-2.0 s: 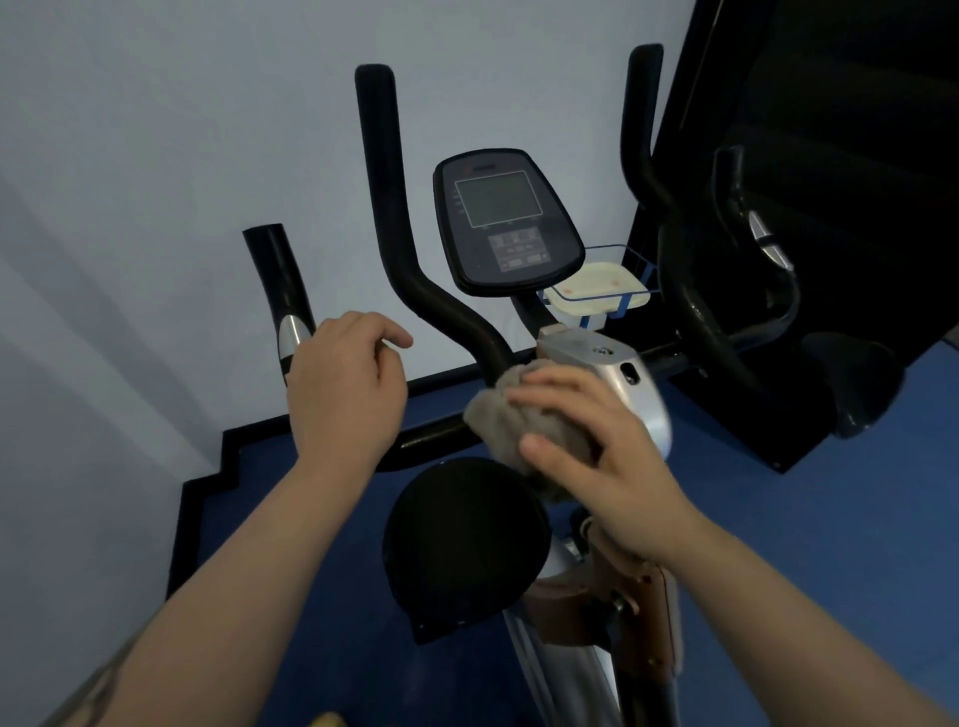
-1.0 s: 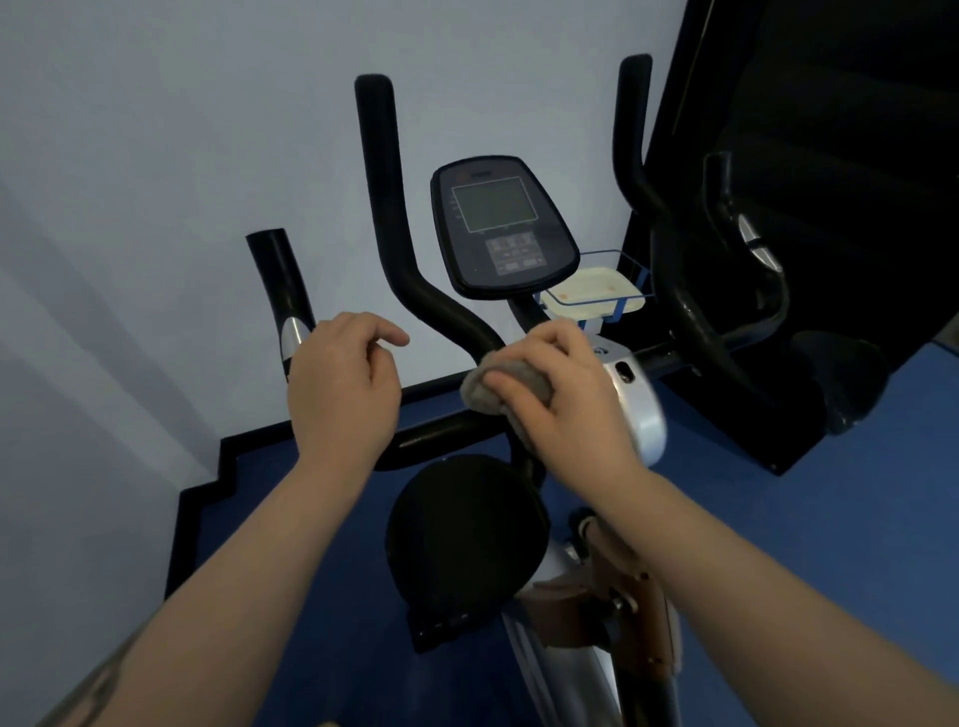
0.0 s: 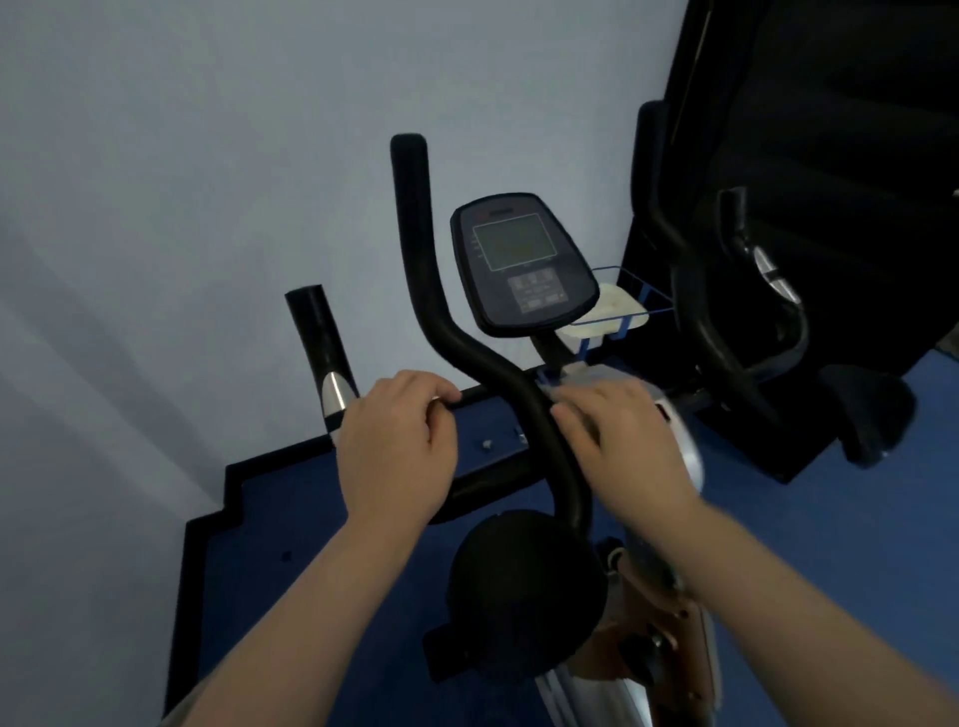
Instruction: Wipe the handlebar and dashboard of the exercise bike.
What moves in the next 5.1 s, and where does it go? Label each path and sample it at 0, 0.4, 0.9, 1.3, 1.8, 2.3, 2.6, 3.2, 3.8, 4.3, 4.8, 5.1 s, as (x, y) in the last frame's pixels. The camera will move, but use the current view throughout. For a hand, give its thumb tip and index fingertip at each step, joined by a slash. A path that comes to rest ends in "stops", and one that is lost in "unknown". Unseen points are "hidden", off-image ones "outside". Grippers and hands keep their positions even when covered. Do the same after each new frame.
gray cleaning cloth: (581, 399) (580, 398) (503, 364) (449, 321) (480, 336) (447, 345) (489, 350) (483, 355) (471, 349) (409, 282) (425, 191) (426, 225)
left hand: (430, 405)/(456, 400) (432, 407)/(462, 405) (382, 349)/(412, 349) (370, 358)/(398, 366) (366, 357)/(396, 364) (368, 358)/(397, 368) (366, 358)/(397, 367) (365, 356)/(396, 367) (370, 362)/(398, 368) (351, 359)/(377, 333) (357, 358)/(384, 339) (357, 358)/(383, 339)
right hand: (561, 407)/(551, 389) (574, 390)/(557, 395) (526, 370)/(497, 323) (475, 342)/(443, 312) (465, 328)/(456, 294) (447, 367)/(422, 309) (473, 355)/(472, 306) (489, 349)/(482, 345) (481, 391)/(448, 357) (427, 312)/(399, 271) (416, 178)/(439, 124) (412, 220)/(422, 197)

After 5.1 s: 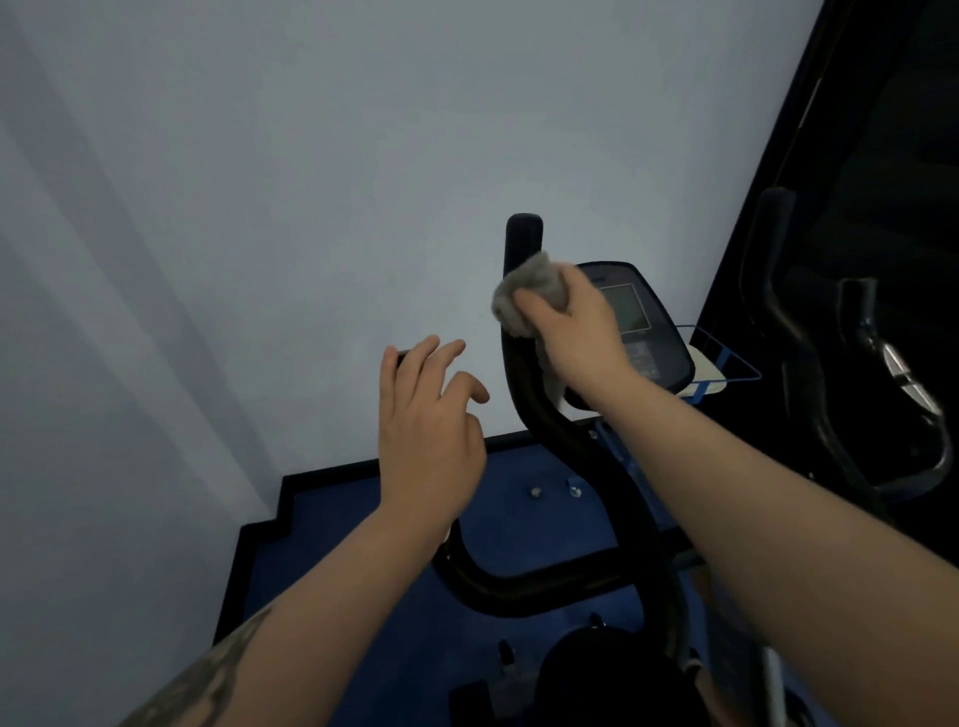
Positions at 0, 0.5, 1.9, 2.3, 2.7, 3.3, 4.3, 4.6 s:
gray cleaning cloth: (529, 297) (524, 328) (641, 476) (726, 493) (752, 498) (695, 484) (673, 527) (640, 497)
left hand: (446, 423)/(474, 407) (445, 421)/(476, 409) (539, 486)/(577, 472) (602, 490)/(639, 483) (657, 515)/(677, 519) (657, 517)/(675, 524) (477, 520)/(506, 510) (470, 543)/(506, 532)
right hand: (517, 292)/(527, 269) (508, 337)/(516, 288) (636, 492)/(623, 436) (730, 514)/(728, 442) (765, 517)/(765, 460) (690, 484)/(696, 502) (679, 534)/(663, 536) (644, 483)/(625, 466)

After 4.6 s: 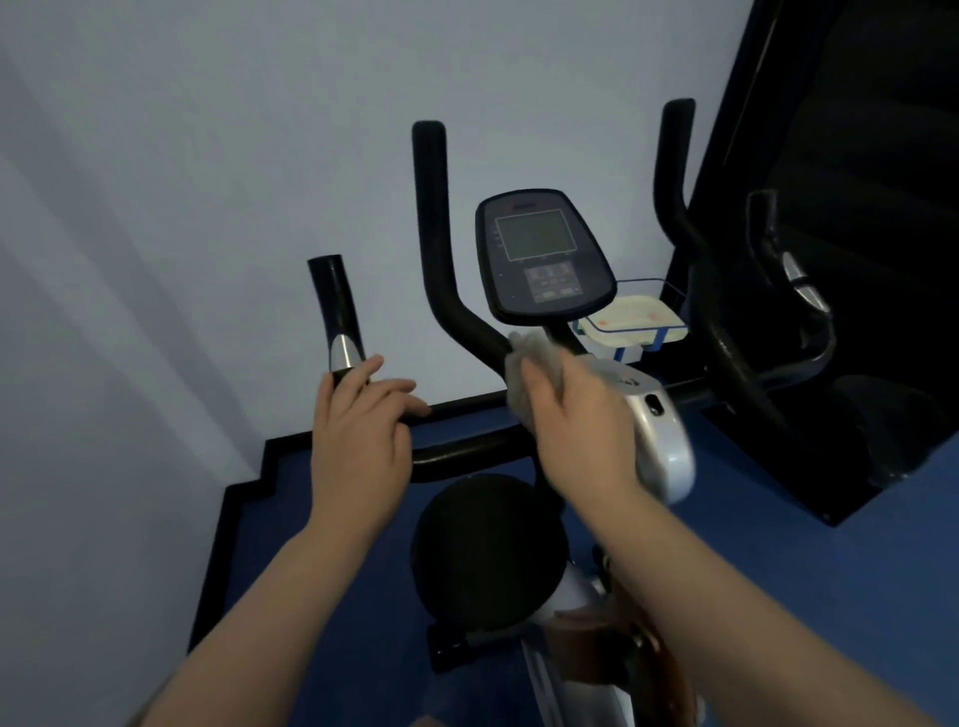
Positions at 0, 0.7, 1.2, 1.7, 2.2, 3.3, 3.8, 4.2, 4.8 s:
gray cleaning cloth: (532, 372) (490, 443) (430, 447) (422, 445) (344, 445) (420, 455) (544, 380) (530, 395) (527, 529)
left hand: (387, 423)/(424, 417) (373, 436)/(428, 395) (385, 412)/(426, 388) (335, 399)/(366, 359) (314, 378)/(337, 324) (354, 387)/(379, 347) (441, 386)/(465, 397) (432, 394)/(463, 393) (421, 500)/(456, 472)
right hand: (531, 356)/(523, 349) (493, 458)/(483, 427) (406, 463)/(415, 447) (392, 454)/(428, 451) (344, 343)/(374, 361) (391, 459)/(413, 451) (521, 345)/(523, 290) (519, 370)/(511, 373) (454, 584)/(451, 526)

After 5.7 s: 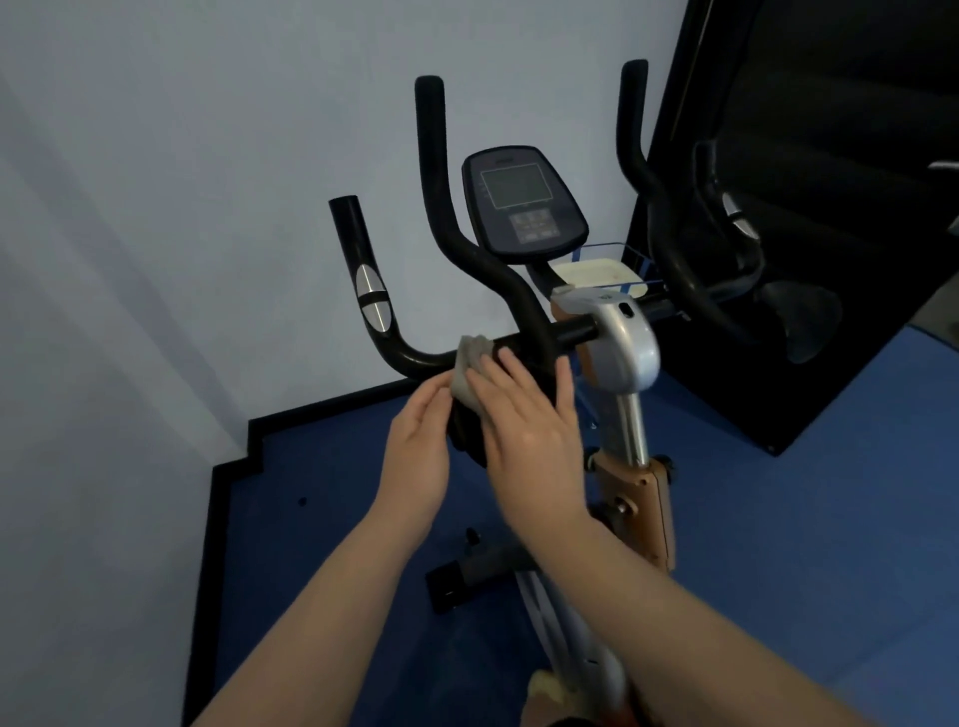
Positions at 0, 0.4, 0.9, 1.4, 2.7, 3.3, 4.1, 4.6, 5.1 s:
gray cleaning cloth: (475, 372) (547, 330) (502, 313) (522, 306) (618, 310) (567, 320) (569, 319) (568, 314) (531, 191)
left hand: (448, 387)/(474, 363) (438, 342)/(461, 326) (446, 307)/(457, 309) (447, 309)/(456, 316) (448, 314)/(458, 321) (448, 315)/(457, 324) (447, 315)/(454, 327) (449, 315)/(458, 323) (471, 219)/(480, 195)
right hand: (491, 421)/(478, 374) (569, 234)/(555, 229) (492, 269)/(502, 264) (531, 282)/(521, 269) (596, 339)/(603, 300) (551, 315)/(548, 305) (567, 295)/(558, 294) (580, 278)/(586, 292) (545, 160)/(539, 160)

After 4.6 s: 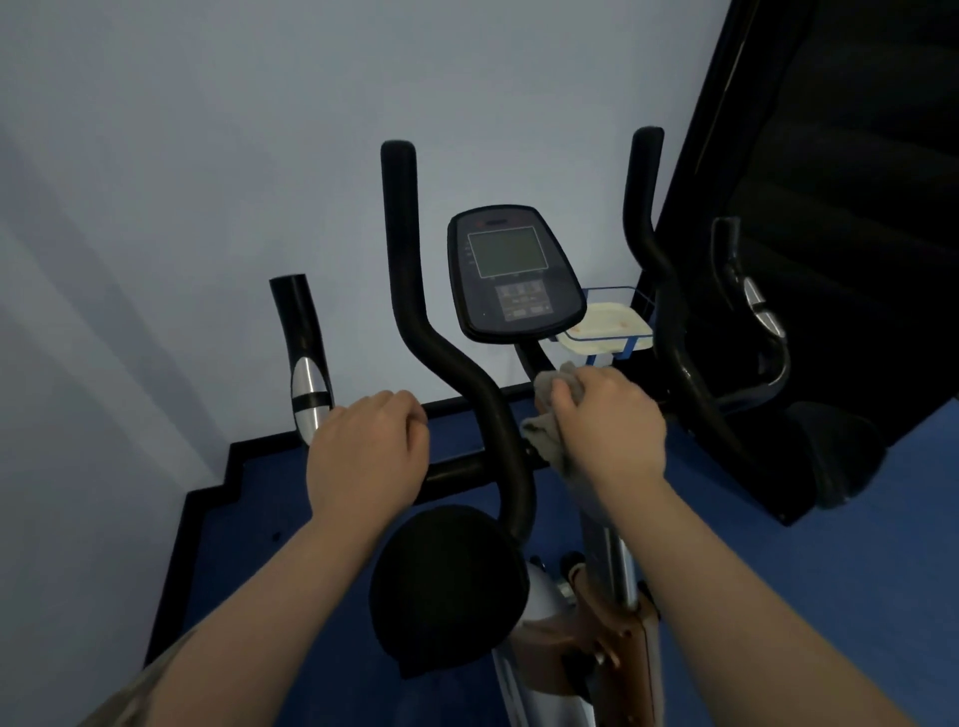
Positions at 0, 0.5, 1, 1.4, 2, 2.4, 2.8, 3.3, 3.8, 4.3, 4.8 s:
gray cleaning cloth: (551, 417) (519, 264) (495, 262) (498, 258) (507, 296) (505, 286) (499, 262) (496, 264) (496, 288) (509, 257) (482, 264)
left hand: (405, 419)/(415, 427) (441, 304)/(453, 275) (453, 289)/(400, 209) (431, 291)/(401, 207) (437, 289)/(400, 198) (436, 294)/(404, 205) (424, 289)/(407, 199) (421, 285)/(407, 195) stops
right hand: (568, 378)/(575, 391) (536, 233)/(531, 229) (484, 240)/(478, 204) (480, 224)/(483, 187) (484, 293)/(468, 257) (482, 276)/(466, 238) (489, 244)/(488, 206) (473, 262)/(474, 219) (484, 297)/(465, 256) (506, 233)/(515, 194) (458, 264)/(462, 222)

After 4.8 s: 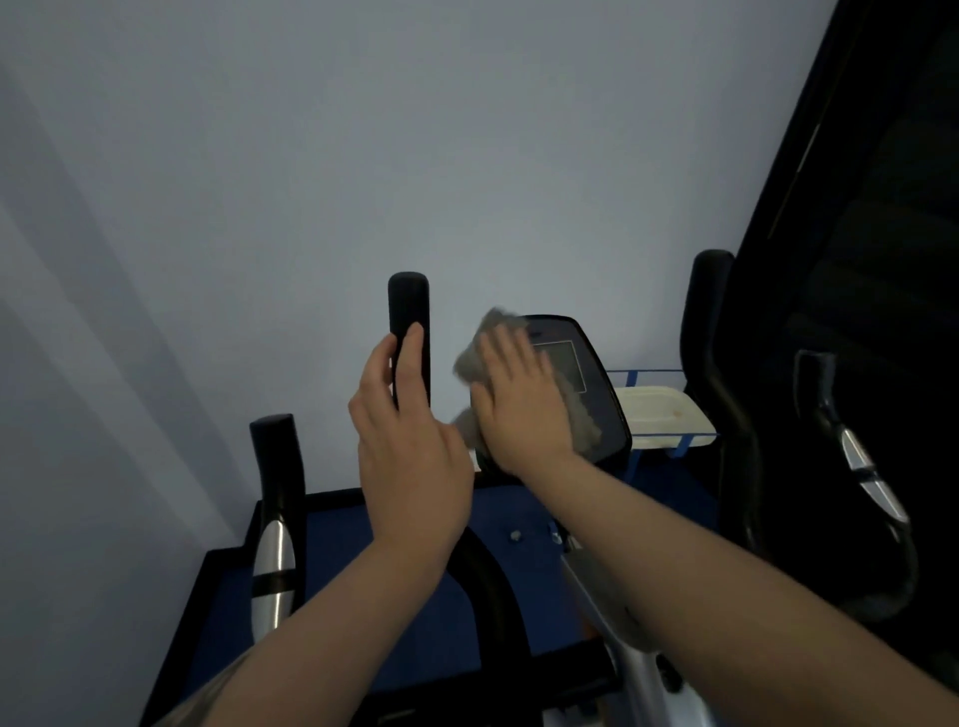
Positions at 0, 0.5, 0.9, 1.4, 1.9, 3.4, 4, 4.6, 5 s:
gray cleaning cloth: (509, 382) (522, 408) (526, 401) (546, 374) (570, 400) (492, 364) (492, 381) (485, 418) (526, 429)
left hand: (428, 428)/(415, 327) (424, 429)/(416, 328) (422, 431)/(415, 328) (420, 430)/(413, 329) (419, 431)/(414, 330) (422, 425)/(391, 333) stops
right hand: (480, 382)/(489, 334) (507, 409)/(490, 358) (510, 397)/(503, 349) (542, 352)/(564, 310) (560, 397)/(609, 366) (475, 335)/(477, 336) (469, 366)/(472, 366) (455, 431)/(447, 385) (504, 444)/(503, 383)

